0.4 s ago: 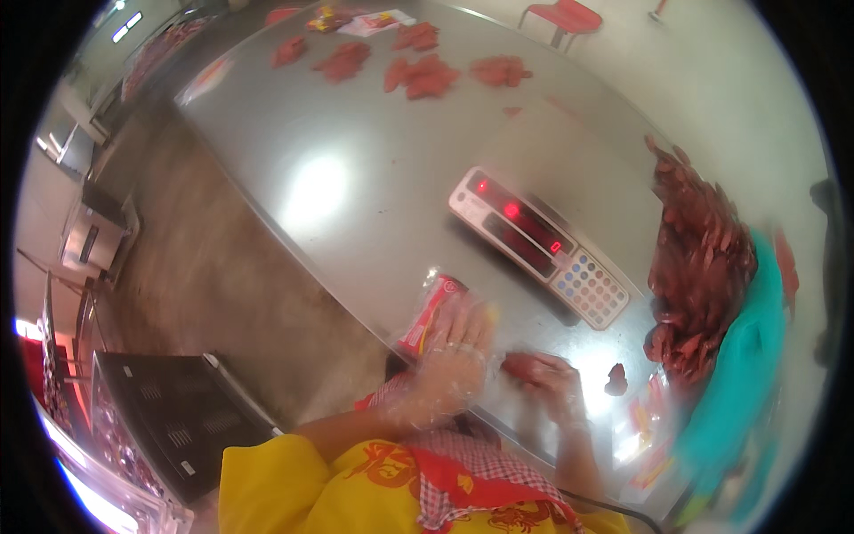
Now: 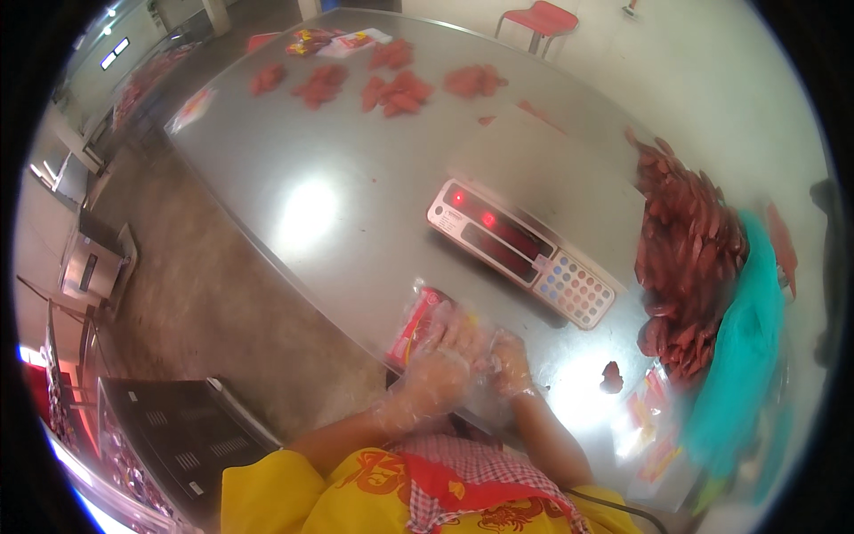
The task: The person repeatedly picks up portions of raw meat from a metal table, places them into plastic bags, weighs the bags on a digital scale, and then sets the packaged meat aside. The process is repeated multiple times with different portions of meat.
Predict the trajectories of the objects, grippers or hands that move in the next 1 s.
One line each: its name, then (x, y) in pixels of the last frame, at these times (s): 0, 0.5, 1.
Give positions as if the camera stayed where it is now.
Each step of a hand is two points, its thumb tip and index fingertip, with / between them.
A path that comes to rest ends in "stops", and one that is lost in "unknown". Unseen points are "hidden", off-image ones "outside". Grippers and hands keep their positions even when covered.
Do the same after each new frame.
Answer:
clear plastic bag with red and yellow label: (432, 328) (429, 326) (310, 369)
left hand: (482, 365)/(487, 329) (497, 357)/(499, 341) (248, 357)/(258, 351)
right hand: (478, 346)/(470, 333) (496, 390)/(484, 373) (337, 339)/(332, 324)

